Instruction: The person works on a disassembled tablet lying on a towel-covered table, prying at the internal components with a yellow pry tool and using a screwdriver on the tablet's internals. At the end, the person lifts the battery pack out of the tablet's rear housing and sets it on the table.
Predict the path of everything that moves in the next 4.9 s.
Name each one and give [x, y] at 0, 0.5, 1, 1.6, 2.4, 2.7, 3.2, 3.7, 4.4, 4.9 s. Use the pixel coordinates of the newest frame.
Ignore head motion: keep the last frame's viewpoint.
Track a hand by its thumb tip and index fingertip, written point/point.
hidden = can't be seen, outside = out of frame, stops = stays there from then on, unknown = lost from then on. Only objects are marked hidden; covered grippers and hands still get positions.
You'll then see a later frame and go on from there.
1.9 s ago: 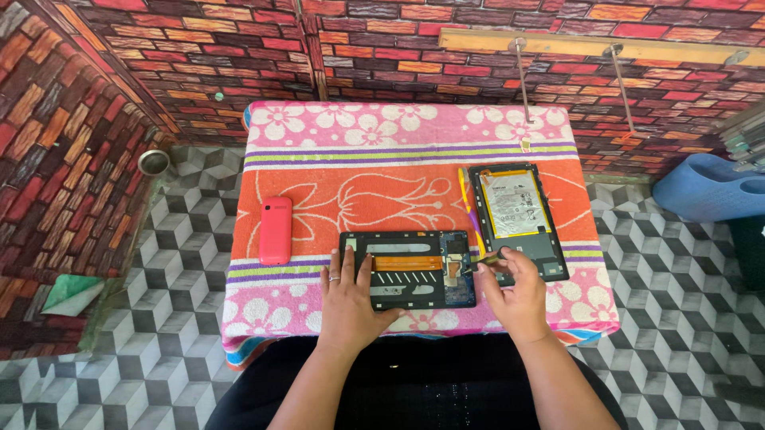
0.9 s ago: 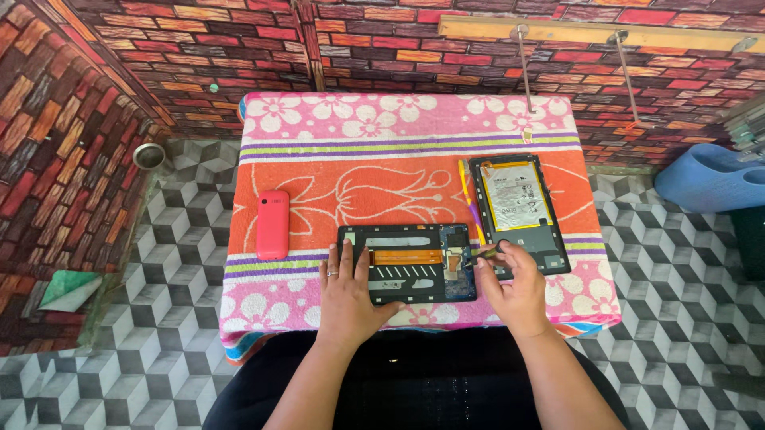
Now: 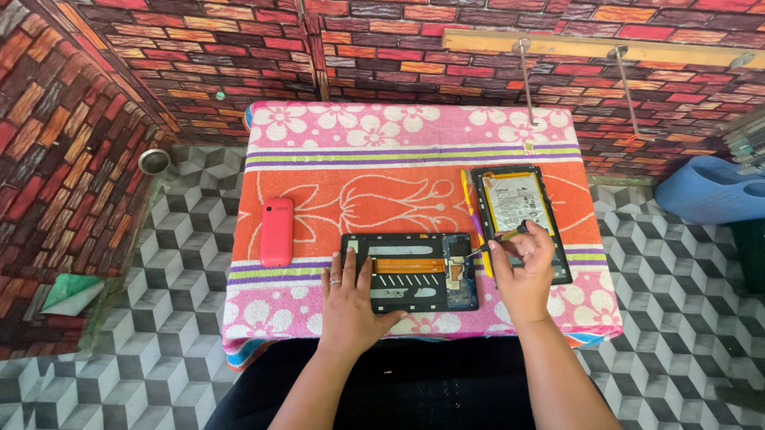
left hand: [404, 315]/[365, 257] [405, 315]/[366, 257] [406, 315]/[367, 257] [405, 315]/[367, 258] [405, 316]/[368, 255] [405, 316]/[368, 255] [405, 315]/[368, 256] [404, 315]/[368, 255] [458, 321]/[437, 268] [475, 318]/[454, 267]
right hand: [493, 245]/[530, 223] [492, 243]/[528, 220] [490, 242]/[526, 218] [497, 238]/[535, 214] [494, 238]/[531, 214] [493, 240]/[530, 216] [492, 240]/[529, 217] [490, 243]/[525, 219] [489, 251]/[522, 230] [484, 257]/[511, 237]

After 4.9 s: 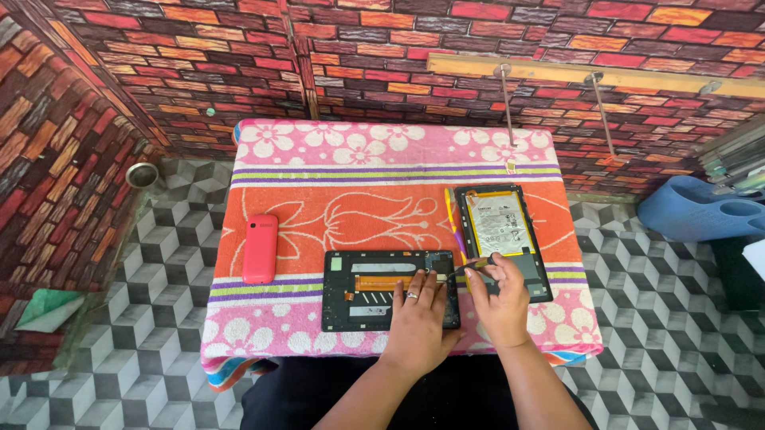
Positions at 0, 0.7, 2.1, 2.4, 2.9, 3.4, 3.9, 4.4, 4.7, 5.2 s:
left hand: [461, 335]/[441, 284] [406, 316]/[373, 267] [372, 331]/[338, 271] stops

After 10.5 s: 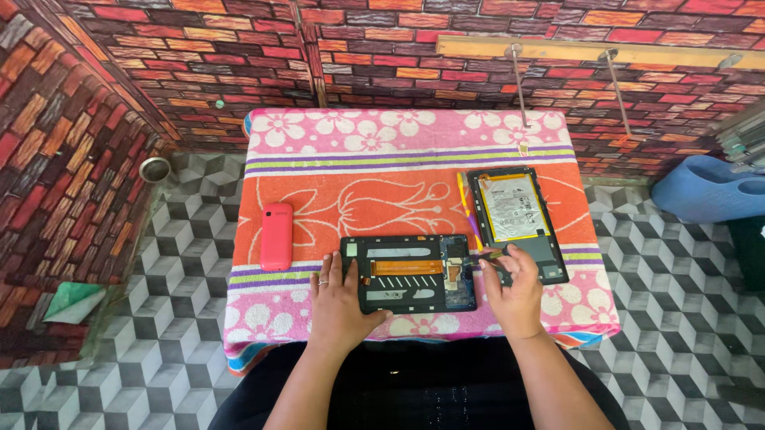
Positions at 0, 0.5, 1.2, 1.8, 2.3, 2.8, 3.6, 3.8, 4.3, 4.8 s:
small black and yellow screwdriver: [489, 256] [492, 246] [481, 248] [482, 246] [480, 244] [478, 249] [482, 245] [480, 246] [512, 250] [489, 269]
right hand: [485, 264]/[513, 247] [487, 255]/[517, 237] [481, 255]/[504, 237] [476, 251]/[500, 233] [480, 252]/[500, 231] [477, 257]/[491, 237] [477, 250]/[499, 232] [480, 254]/[499, 235] [499, 261]/[531, 243] [485, 278]/[507, 260]

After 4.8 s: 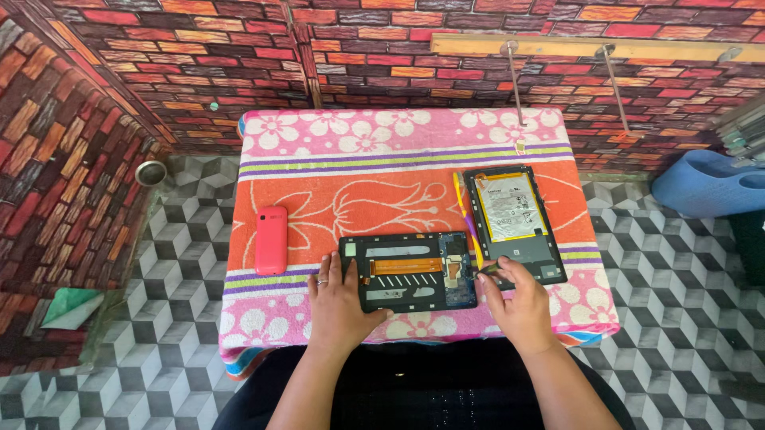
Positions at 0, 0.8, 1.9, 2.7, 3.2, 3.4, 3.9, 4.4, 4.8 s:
small black and yellow screwdriver: [488, 269] [495, 269] [487, 247] [487, 245] [485, 243] [482, 243] [482, 243] [483, 240] [488, 238]
right hand: [484, 278]/[506, 259] [486, 279]/[515, 259] [486, 253]/[516, 234] [484, 250]/[513, 232] [483, 249]/[510, 230] [477, 245]/[500, 229] [478, 245]/[500, 227] [481, 243]/[504, 223] [484, 240]/[512, 219]

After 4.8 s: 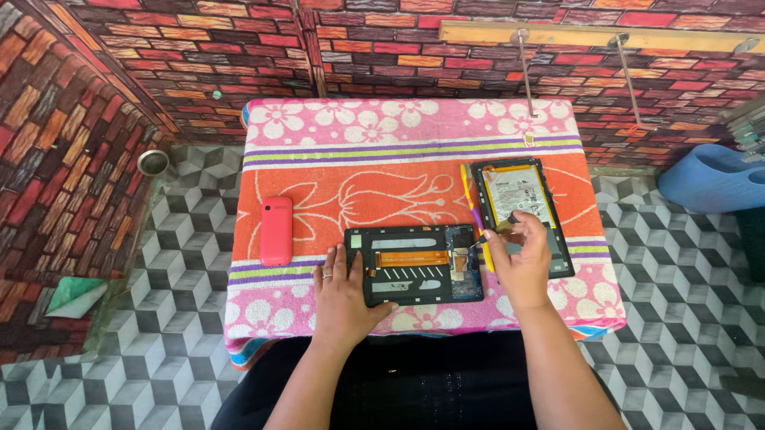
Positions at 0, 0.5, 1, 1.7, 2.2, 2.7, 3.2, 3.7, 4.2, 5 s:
right hand: [489, 234]/[518, 213] [484, 239]/[507, 218] [489, 235]/[516, 213] [487, 234]/[512, 212] [491, 236]/[514, 213] [488, 238]/[509, 215] [491, 240]/[517, 218] [498, 240]/[532, 220] [490, 241]/[517, 222] [487, 241]/[512, 226]

